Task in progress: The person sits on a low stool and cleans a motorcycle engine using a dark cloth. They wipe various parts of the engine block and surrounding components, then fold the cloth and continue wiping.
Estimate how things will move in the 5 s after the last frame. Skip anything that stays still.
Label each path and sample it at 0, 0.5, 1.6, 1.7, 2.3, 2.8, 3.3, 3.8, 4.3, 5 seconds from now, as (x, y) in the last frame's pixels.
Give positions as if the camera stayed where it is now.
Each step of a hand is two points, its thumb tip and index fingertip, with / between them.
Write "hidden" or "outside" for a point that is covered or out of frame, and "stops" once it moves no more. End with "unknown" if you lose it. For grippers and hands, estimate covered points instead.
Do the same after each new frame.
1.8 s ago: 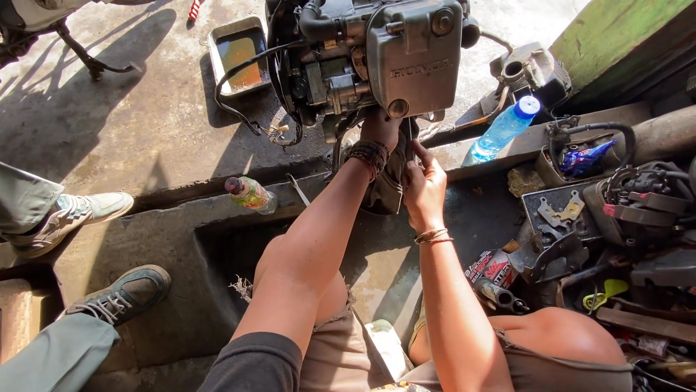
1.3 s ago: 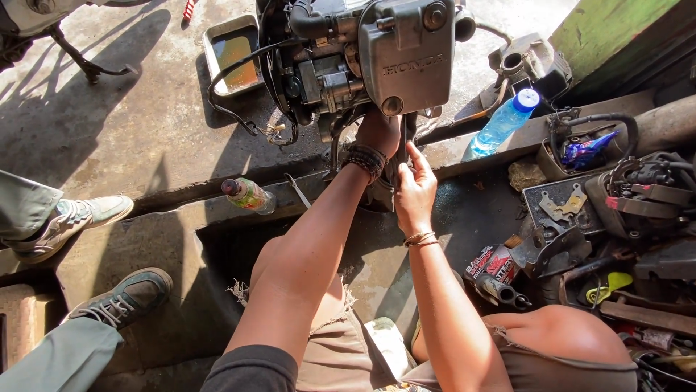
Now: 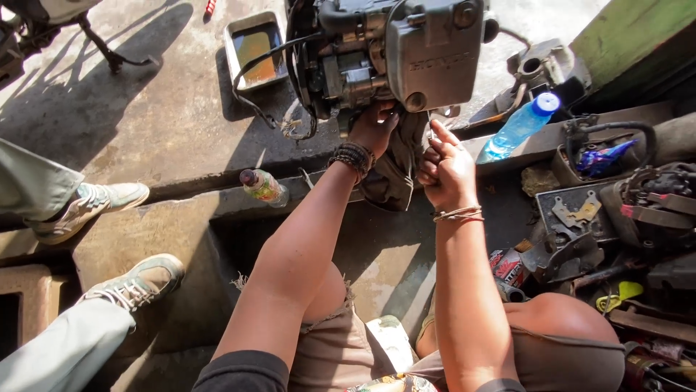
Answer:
dark cloth: (396, 166) (395, 177) (403, 182) (398, 185) (402, 179) (410, 172) (411, 176) (410, 186) (414, 191) (416, 178)
thin flat metal blade: (430, 122) (430, 133) (428, 138) (422, 139) (423, 138) (426, 136) (422, 139) hidden hidden hidden
left hand: (398, 113)/(393, 104) (405, 117)/(403, 106) (416, 123)/(408, 128) (413, 126)/(410, 127) (408, 118)/(402, 123) (421, 113)/(415, 123) (418, 115)/(416, 124) (406, 121)/(409, 125) (414, 125)/(418, 130) (422, 122)/(423, 125)
right hand: (434, 141)/(435, 120) (434, 151)/(434, 131) (425, 157)/(425, 132) (421, 161)/(422, 135) (430, 154)/(425, 135) (427, 158)/(427, 131) (428, 163)/(423, 136) (416, 157)/(413, 133) (426, 155)/(417, 132) (428, 128)/(434, 132)

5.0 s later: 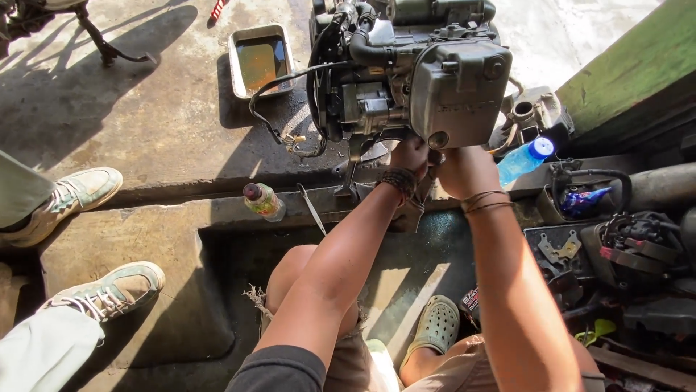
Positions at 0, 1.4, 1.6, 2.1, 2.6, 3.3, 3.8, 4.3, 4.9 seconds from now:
dark cloth: (418, 198) (391, 182) (389, 176) (388, 176) (388, 164) (383, 155) (384, 156) (385, 153) (388, 148)
thin flat metal blade: hidden (408, 167) (414, 167) (423, 170) hidden hidden hidden hidden hidden
left hand: (429, 145)/(428, 148) (382, 166)/(386, 157) (385, 152)/(381, 151) (387, 146)/(384, 151) (374, 150)/(372, 153) (375, 151)/(375, 146) (377, 151)/(376, 151) (376, 151)/(377, 149) (384, 146)/(383, 143)
right hand: (442, 152)/(445, 156) (409, 177)/(392, 154) (413, 177)/(394, 153) (403, 171)/(397, 159) (385, 188)/(379, 166) (392, 176)/(385, 157) (396, 170)/(391, 154) (389, 175)/(382, 153) (392, 176)/(385, 153)

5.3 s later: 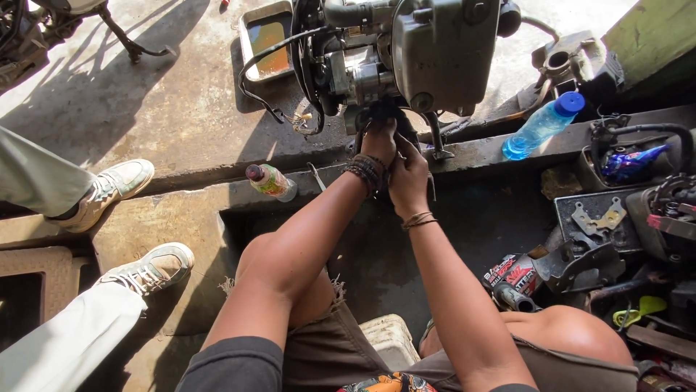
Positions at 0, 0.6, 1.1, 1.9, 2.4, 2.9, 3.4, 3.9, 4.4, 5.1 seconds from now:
dark cloth: (398, 125) (396, 133) (394, 132) (398, 125) (401, 125) (397, 129) (396, 127) (397, 130) (390, 131) (392, 138)
left hand: (393, 129)/(396, 120) (386, 123)/(388, 129) (387, 120)/(390, 126) (390, 117)/(392, 125) (388, 117)/(390, 123) (381, 130)/(382, 134) (384, 127)/(385, 132) stops
right hand: (396, 148)/(391, 129) (390, 157)/(384, 134) (395, 151)/(388, 134) (395, 151)/(387, 133) (399, 154)/(389, 129) (395, 157)/(388, 133) (395, 161)/(389, 133) (393, 160)/(385, 135) (392, 161)/(383, 139) (398, 161)/(393, 140)

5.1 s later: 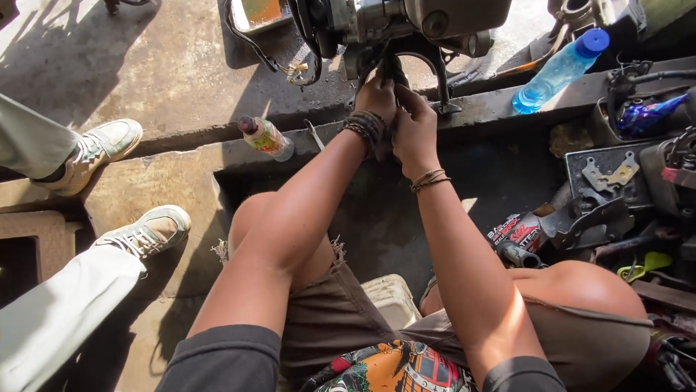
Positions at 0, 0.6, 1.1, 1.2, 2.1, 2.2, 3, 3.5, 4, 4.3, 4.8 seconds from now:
dark cloth: (393, 87) (406, 81) (388, 89) (387, 95) (367, 131) (366, 128) (390, 90) (390, 72) (377, 85) (350, 106) (362, 116)
left hand: (391, 75)/(389, 80) (409, 96)/(405, 73) (388, 94)/(392, 84) (385, 93)/(392, 95) (370, 109)/(369, 104) (369, 102)/(369, 100) (383, 96)/(391, 84) (406, 89)/(397, 83) (384, 84)/(385, 91) (335, 73)/(333, 67) (355, 93)/(356, 97)
right hand: (400, 107)/(394, 83) (406, 99)/(406, 72) (398, 98)/(389, 81) (398, 98)/(381, 85) (386, 115)/(370, 95) (385, 119)/(372, 98) (388, 106)/(378, 83) (380, 108)/(381, 86) (383, 105)/(372, 79) (395, 91)/(377, 71) (403, 83)/(383, 67)

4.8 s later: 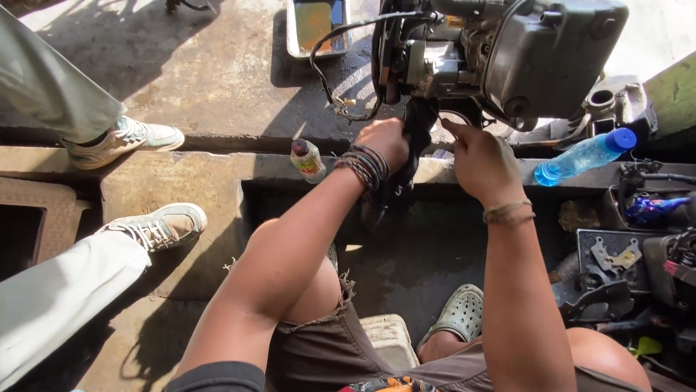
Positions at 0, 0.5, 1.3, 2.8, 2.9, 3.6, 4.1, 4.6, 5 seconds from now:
dark cloth: (405, 161) (406, 161) (408, 154) (446, 146) (448, 153) (453, 156) (444, 142) (448, 129) (435, 139)
thin flat metal blade: hidden (434, 125) (455, 125) hidden hidden hidden hidden hidden hidden
left hand: (405, 140)/(401, 143) (406, 143)/(399, 146) (398, 134)/(393, 141) (447, 117)/(442, 111) (447, 122)/(441, 114) (452, 116)/(456, 105) (446, 111)/(445, 104) (446, 116)/(443, 123) (431, 113)/(429, 110)
right hand: (457, 143)/(439, 125) (445, 145)/(431, 124) (469, 144)/(453, 128) (473, 129)/(466, 108) (478, 135)/(471, 113) (489, 143)/(496, 119) (462, 141)/(460, 118) (455, 144)/(458, 120) (452, 138)/(454, 112)

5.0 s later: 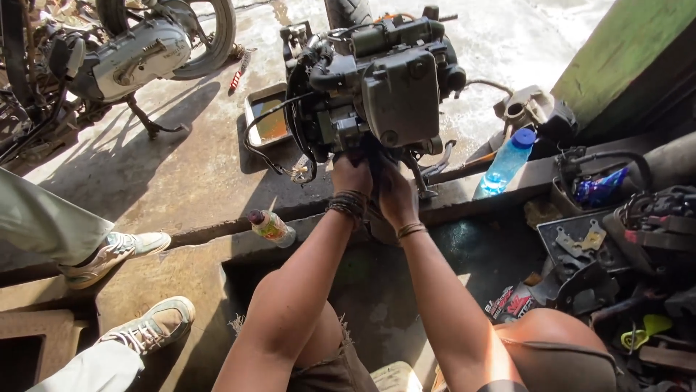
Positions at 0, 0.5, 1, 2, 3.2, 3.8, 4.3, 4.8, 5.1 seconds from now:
dark cloth: (376, 180) (413, 167) (390, 162) (417, 188) (393, 206) (438, 164) (513, 177) (470, 192) (428, 160)
thin flat metal blade: hidden hidden hidden (438, 129) hidden hidden (609, 135) (537, 168) (492, 151)
left hand: (364, 160)/(365, 158) (405, 160)/(404, 154) (381, 148)/(379, 143) (419, 138)/(408, 125) (383, 152)/(387, 148) (454, 177)/(462, 161) (474, 234)/(477, 165) (457, 227)/(455, 207) (411, 185)/(407, 163)
right hand: (384, 175)/(377, 154) (414, 164)/(428, 152) (406, 166)/(404, 148) (444, 145)/(432, 129) (411, 196)/(404, 170) (463, 165)/(450, 172) (575, 175)/(540, 188) (487, 175)/(482, 182) (460, 146)/(455, 155)

